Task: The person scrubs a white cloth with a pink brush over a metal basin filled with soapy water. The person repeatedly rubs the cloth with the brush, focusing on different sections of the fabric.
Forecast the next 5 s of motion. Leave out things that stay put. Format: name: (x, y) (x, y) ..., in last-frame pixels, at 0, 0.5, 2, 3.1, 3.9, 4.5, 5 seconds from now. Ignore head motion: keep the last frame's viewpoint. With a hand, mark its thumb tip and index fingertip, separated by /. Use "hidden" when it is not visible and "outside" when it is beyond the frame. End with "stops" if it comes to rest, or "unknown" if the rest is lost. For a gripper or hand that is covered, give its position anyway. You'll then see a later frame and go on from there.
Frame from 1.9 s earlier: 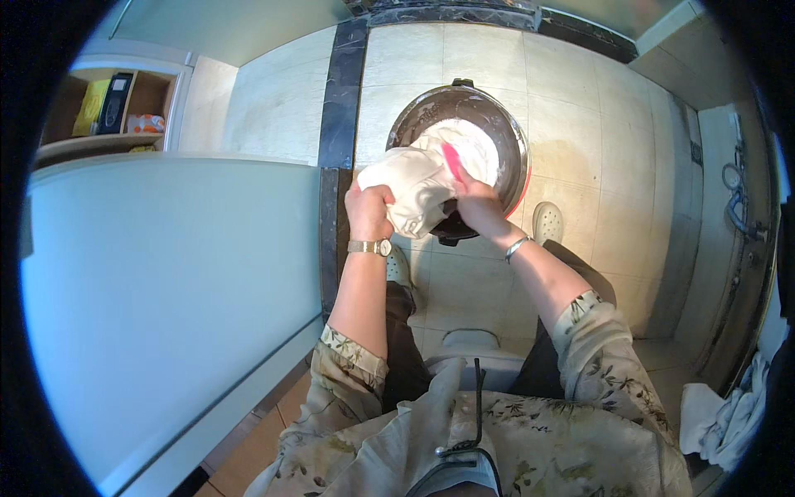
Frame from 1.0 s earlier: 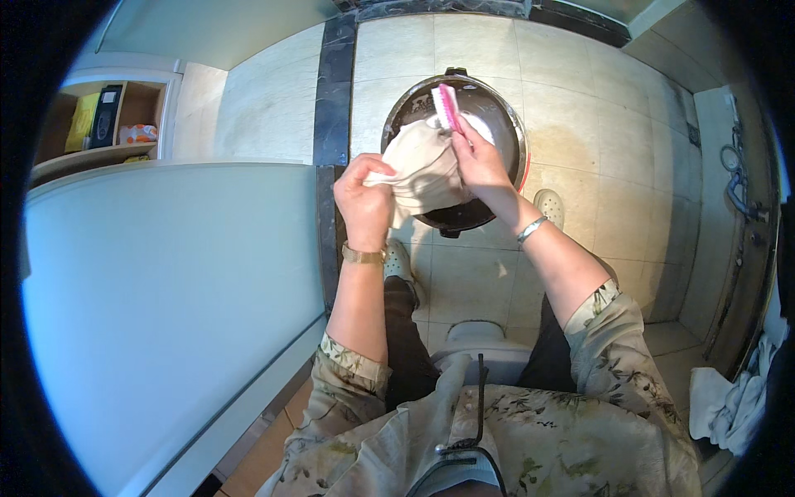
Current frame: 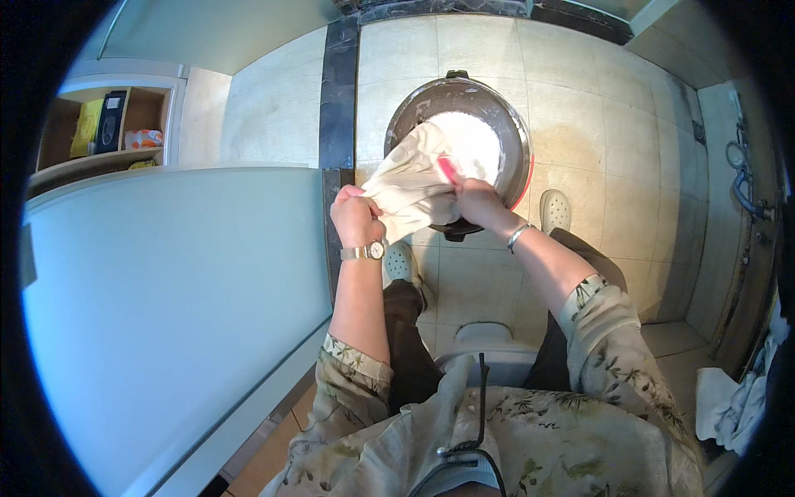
white cloth: (414, 184) (407, 177) (413, 174) (439, 142) (390, 191) (401, 192) (397, 198)
pink scrub brush: (450, 171) (388, 184) (393, 185) (473, 124) (396, 164) (428, 160) (408, 172)
left hand: (366, 200)/(359, 191) (351, 211)/(341, 202) (357, 204)/(351, 197) (450, 186)/(431, 173) (372, 206)/(368, 177) (377, 205)/(378, 176) (375, 208)/(372, 175)
right hand: (458, 191)/(448, 167) (411, 215)/(403, 203) (410, 208)/(401, 197) (464, 156)/(457, 122) (408, 192)/(403, 172) (425, 187)/(421, 173) (420, 195)/(416, 187)

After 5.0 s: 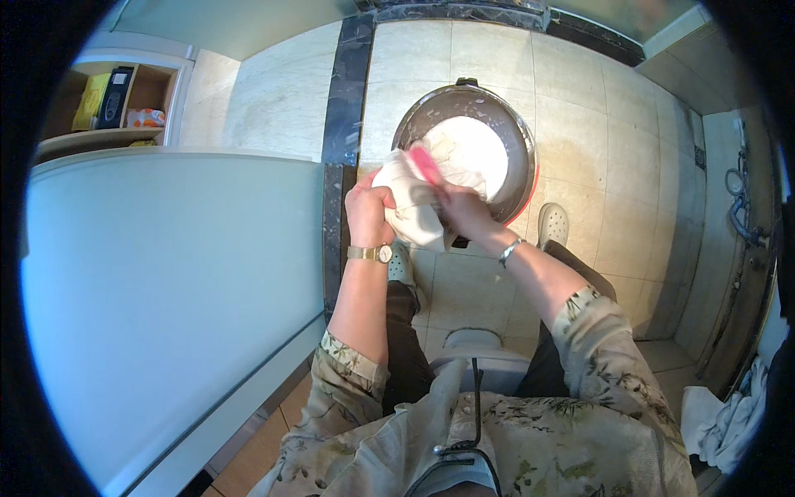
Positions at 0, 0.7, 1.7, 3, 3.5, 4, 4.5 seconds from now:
white cloth: (416, 193) (422, 186) (410, 193) (432, 158) (436, 160) (431, 178) (446, 165)
pink scrub brush: (427, 168) (439, 173) (443, 170) (408, 179) (406, 182) (395, 197) (416, 159)
left hand: (393, 201)/(393, 166) (393, 183)/(407, 151) (374, 172)/(384, 166) (398, 161)/(406, 152) (378, 155)/(407, 148) (382, 160)/(399, 152) (388, 157)/(406, 148)
right hand: (437, 192)/(433, 183) (453, 209)/(449, 192) (443, 196)/(446, 184) (426, 196)/(427, 170) (422, 212)/(418, 190) (418, 220)/(415, 206) (424, 205)/(421, 182)

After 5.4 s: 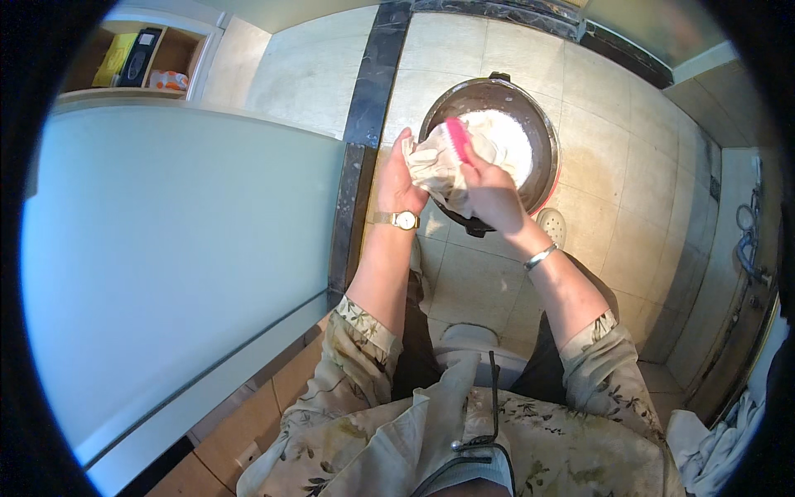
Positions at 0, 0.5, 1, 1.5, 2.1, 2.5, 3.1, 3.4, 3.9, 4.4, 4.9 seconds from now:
pink scrub brush: (458, 142) (404, 180) (467, 158) (416, 177) (470, 125) (418, 168) (431, 159) (430, 163) (469, 150) (426, 165) (475, 131)
left hand: (399, 134)/(419, 134) (369, 154)/(382, 151) (383, 148)/(395, 147) (374, 152)/(389, 149) (433, 147)/(441, 147) (409, 152)/(420, 144) (414, 168)/(418, 143) (412, 171)/(415, 142) (440, 178)/(442, 145) (424, 179)/(434, 147) (437, 180)/(443, 145)
right hand: (461, 171)/(463, 147) (431, 207)/(433, 185) (459, 187)/(460, 164) (437, 199)/(438, 195) (461, 173)/(459, 153) (431, 196)/(431, 167) (435, 198)/(434, 175) (435, 199)/(440, 171) (457, 164)/(463, 137) (443, 181)/(441, 152) (463, 150)/(467, 129)

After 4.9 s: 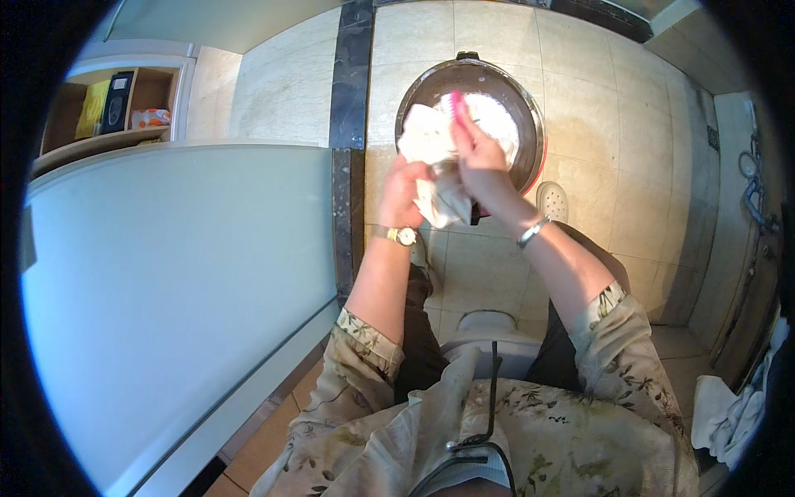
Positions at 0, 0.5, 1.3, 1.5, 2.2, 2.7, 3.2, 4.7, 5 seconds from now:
white cloth: (432, 155) (430, 159) (424, 159) (418, 158) (418, 168) (424, 173) (429, 159) (430, 149) (425, 145)
pink scrub brush: (457, 118) (464, 127) (433, 128) (425, 136) (428, 129) (423, 125) (400, 173) (413, 140) (439, 112)
left hand: (425, 175)/(427, 138) (420, 150)/(422, 131) (422, 156)/(425, 139) (423, 159)/(422, 136) (406, 152)/(411, 133) (407, 148)/(424, 136) (399, 150)/(413, 142) (391, 149)/(407, 136) (394, 137)/(409, 124)
right hand: (447, 140)/(448, 117) (462, 131)/(463, 117) (430, 162)/(427, 135) (431, 169)/(425, 148) (434, 157)/(436, 122) (428, 165)/(420, 144) (422, 189)/(418, 179) (424, 174)/(414, 141) (439, 143)/(439, 118)

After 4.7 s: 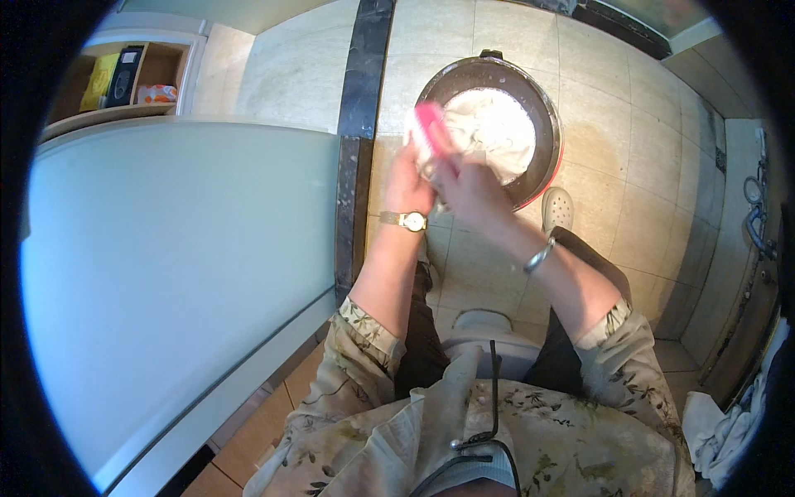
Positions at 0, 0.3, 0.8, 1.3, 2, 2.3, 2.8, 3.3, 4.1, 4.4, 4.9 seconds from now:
white cloth: (447, 143) (443, 138) (442, 151) (444, 137) (445, 148) (436, 159) (456, 154) (443, 162) (445, 142) (436, 140) (437, 146)
pink scrub brush: (432, 132) (460, 106) (449, 114) (421, 149) (461, 110) (434, 122) (408, 165) (458, 111) (414, 155) (412, 154) (441, 118)
left hand: (408, 139)/(424, 127) (412, 127)/(428, 115) (430, 143)/(438, 118) (416, 145)/(424, 122) (424, 145)/(435, 121) (408, 132)/(432, 126) (417, 133)/(440, 127) (413, 125)/(445, 123) (396, 132)/(422, 125) (398, 132)/(426, 120) (400, 131)/(427, 120)
right hand: (440, 167)/(433, 133) (458, 137)/(459, 113) (452, 143)/(447, 122) (440, 170)/(435, 150) (458, 139)/(457, 115) (441, 157)/(438, 130) (433, 182)/(428, 159) (460, 138)/(462, 114) (430, 179)/(429, 149) (434, 172)/(430, 153) (438, 166)/(436, 159)

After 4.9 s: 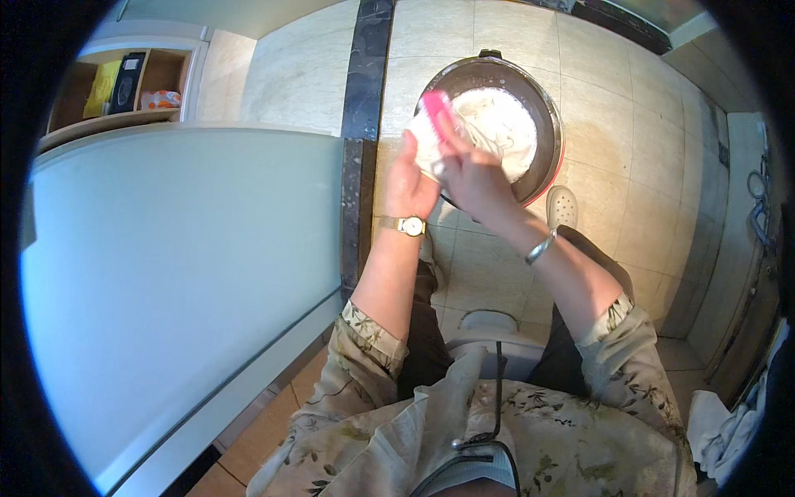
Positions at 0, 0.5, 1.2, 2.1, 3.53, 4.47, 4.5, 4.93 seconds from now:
white cloth: (435, 147) (456, 149) (445, 156) (438, 169) (431, 173) (444, 134) (443, 137) (447, 147)
pink scrub brush: (439, 118) (495, 103) (482, 96) (453, 117) (433, 157) (471, 106) (465, 107) (435, 129)
left hand: (398, 133)/(424, 121) (413, 128)/(443, 123) (407, 130)/(426, 123) (419, 156)/(425, 146) (395, 162)/(394, 148) (442, 135)/(459, 140) (439, 134)/(455, 138) (416, 135)/(436, 127)
right hand: (436, 168)/(434, 160) (463, 125)/(486, 91) (473, 137)/(485, 96) (457, 150)/(457, 127) (445, 184)/(439, 162) (457, 143)/(456, 135) (454, 146)/(450, 136) (445, 162)/(441, 143)

